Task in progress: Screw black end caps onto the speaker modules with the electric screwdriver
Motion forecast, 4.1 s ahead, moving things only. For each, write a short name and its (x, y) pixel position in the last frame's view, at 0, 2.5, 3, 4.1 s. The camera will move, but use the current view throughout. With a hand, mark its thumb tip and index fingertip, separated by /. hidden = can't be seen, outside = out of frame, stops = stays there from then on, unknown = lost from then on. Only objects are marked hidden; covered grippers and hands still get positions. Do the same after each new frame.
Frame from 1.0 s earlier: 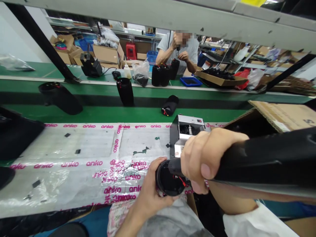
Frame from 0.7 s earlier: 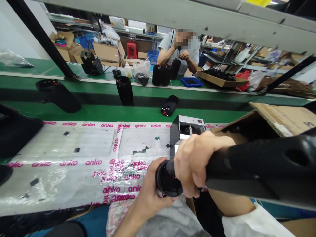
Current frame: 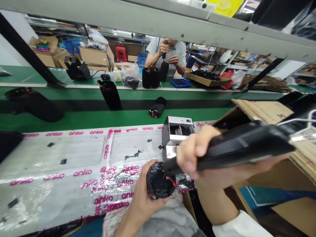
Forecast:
black electric screwdriver: (227, 150) (240, 197) (229, 196) (239, 167)
left hand: (168, 196)/(154, 162) outside/(138, 234) (172, 193)/(156, 161) (166, 194)/(151, 163)

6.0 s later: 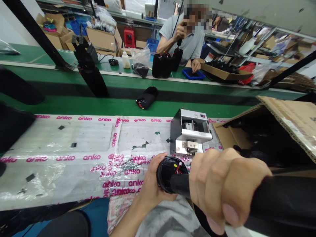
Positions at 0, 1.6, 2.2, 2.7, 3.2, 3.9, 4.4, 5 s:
black electric screwdriver: (252, 196) (231, 163) (213, 157) (208, 157) stops
black cylindrical speaker module: (171, 174) (114, 107) (101, 90) stops
black cylindrical speaker module: (147, 98) (147, 98) (147, 98) (142, 94) (156, 142) (180, 169) (180, 182) (164, 167)
black end cap with strap: hidden hidden hidden hidden (236, 143) (188, 153) (199, 177) (182, 155)
left hand: (178, 190)/(163, 157) (116, 107)/(105, 97) (106, 90)/(88, 76) (142, 98)/(131, 92) (147, 152)/(142, 125) (188, 177)/(185, 130) (187, 187)/(201, 160) (166, 179)/(155, 148)
right hand: (259, 191)/outside (230, 141)/(212, 147) (195, 139)/(197, 137) (227, 141)/(232, 138) (271, 142)/(263, 140) (220, 174)/(220, 178) (214, 169)/(184, 162) (181, 159)/(179, 151)

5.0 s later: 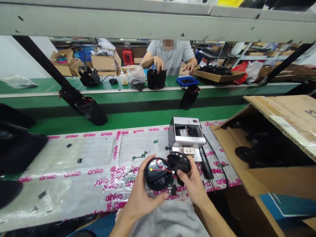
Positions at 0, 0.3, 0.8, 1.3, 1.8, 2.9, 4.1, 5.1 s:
black end cap with strap: (179, 163) (176, 165) (177, 169) (177, 172) (177, 169) (178, 165) (177, 176) (165, 181)
left hand: (164, 188)/(151, 158) (164, 189)/(152, 157) (162, 182)/(153, 160) (153, 177)/(156, 179) (166, 178)/(171, 174) (160, 171)/(163, 172) (160, 174)/(165, 177) (158, 180)/(159, 172)
right hand: (177, 167)/(176, 159) (168, 188)/(174, 154) (165, 185)/(175, 157) (172, 181)/(174, 159) (183, 175)/(178, 156) (183, 166)/(169, 151) (175, 187)/(167, 157) (164, 212)/(161, 162)

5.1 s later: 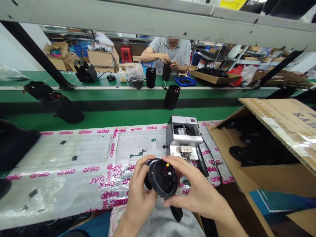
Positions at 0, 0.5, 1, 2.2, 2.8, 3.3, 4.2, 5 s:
black cylindrical speaker module: (153, 176) (157, 177) (156, 179) (157, 176) (160, 187) (160, 188) (155, 188) (158, 178)
black end cap with strap: (163, 178) (158, 175) (156, 178) (157, 175) (160, 186) (160, 187) (155, 186) (158, 177)
left hand: (156, 177)/(157, 169) (145, 170)/(154, 158) (140, 180)/(143, 167) (151, 157)/(161, 161) (148, 186)/(158, 169) (153, 190)/(164, 170) (146, 174)/(159, 169) (156, 156)/(159, 163)
right hand: (161, 207)/(160, 159) (163, 188)/(165, 158) (167, 181)/(166, 167) (168, 175)/(164, 163) (172, 189)/(169, 173) (173, 189)/(169, 172) (168, 190)/(167, 173) (169, 177)/(164, 165)

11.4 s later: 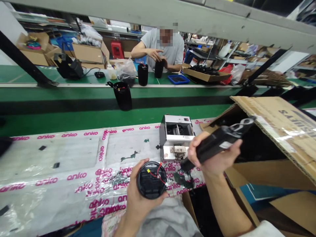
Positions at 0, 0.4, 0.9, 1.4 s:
black electric screwdriver: (215, 145) (213, 161) (207, 202) (192, 208)

